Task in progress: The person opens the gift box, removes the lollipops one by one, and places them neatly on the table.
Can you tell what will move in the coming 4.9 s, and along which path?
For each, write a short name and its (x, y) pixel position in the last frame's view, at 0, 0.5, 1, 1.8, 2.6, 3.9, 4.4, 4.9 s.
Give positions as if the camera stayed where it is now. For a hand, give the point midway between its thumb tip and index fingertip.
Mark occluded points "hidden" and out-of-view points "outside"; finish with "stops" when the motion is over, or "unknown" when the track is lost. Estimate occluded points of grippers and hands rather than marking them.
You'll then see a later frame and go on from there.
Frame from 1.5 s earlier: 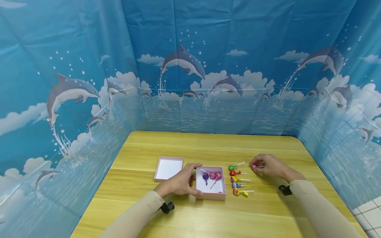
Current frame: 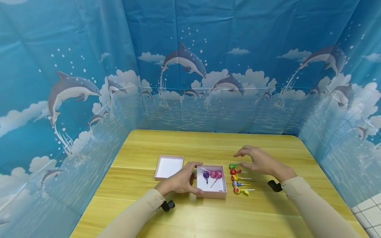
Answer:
right hand: (242, 161) (228, 168) (216, 175) (210, 180) (209, 180) (211, 180) (211, 179) (211, 176)

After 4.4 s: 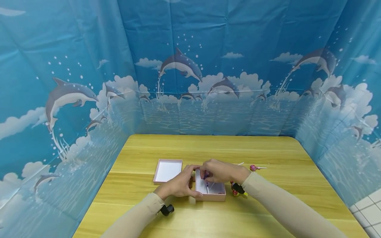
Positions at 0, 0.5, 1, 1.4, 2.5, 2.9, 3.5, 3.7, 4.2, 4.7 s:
purple lollipop: (207, 175) (207, 174) (209, 171) (210, 170) (221, 164) (228, 161) (243, 163) (247, 163) (251, 167) (255, 172)
right hand: (210, 180) (209, 178) (211, 175) (213, 173) (224, 167) (230, 163) (246, 164) (250, 165) (256, 168) (259, 172)

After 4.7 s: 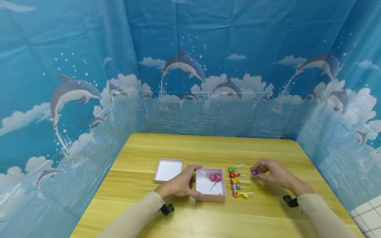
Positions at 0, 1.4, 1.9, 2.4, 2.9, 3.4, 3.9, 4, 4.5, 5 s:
right hand: (259, 174) (262, 177) (261, 173) (255, 170) (240, 170) (222, 172) (215, 179) stops

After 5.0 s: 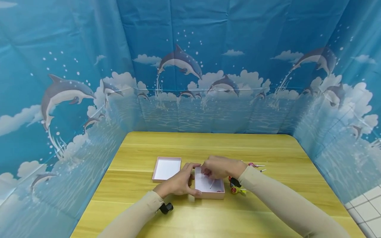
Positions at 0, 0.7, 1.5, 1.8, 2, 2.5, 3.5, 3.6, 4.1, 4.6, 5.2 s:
light pink lollipop: (207, 173) (207, 174) (207, 176) (206, 175) (205, 175) (208, 172) (223, 169) (225, 169) (238, 170) (254, 174) (257, 178)
right hand: (213, 177) (214, 179) (209, 175) (209, 174) (211, 174) (216, 170) (234, 167) (237, 168) (251, 171) (267, 176) (270, 179)

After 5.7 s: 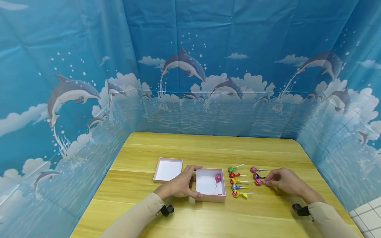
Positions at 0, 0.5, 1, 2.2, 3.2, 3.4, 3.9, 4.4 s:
bright pink lollipop: (218, 178) (218, 178) (218, 178) (210, 180) (204, 182) (204, 183) (203, 187) (203, 188)
right hand: (272, 183) (265, 177) (235, 176) (218, 181) (210, 184) (209, 185) (209, 187) (208, 189)

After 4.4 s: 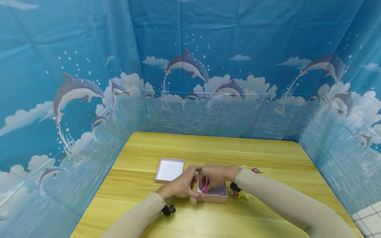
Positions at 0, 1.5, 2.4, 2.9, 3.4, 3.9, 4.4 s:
bright pink lollipop: (205, 188) (225, 175) (250, 178) (257, 183) (260, 186) stops
right hand: (210, 190) (229, 177) (253, 178) (261, 184) (265, 187) (265, 188) (266, 190)

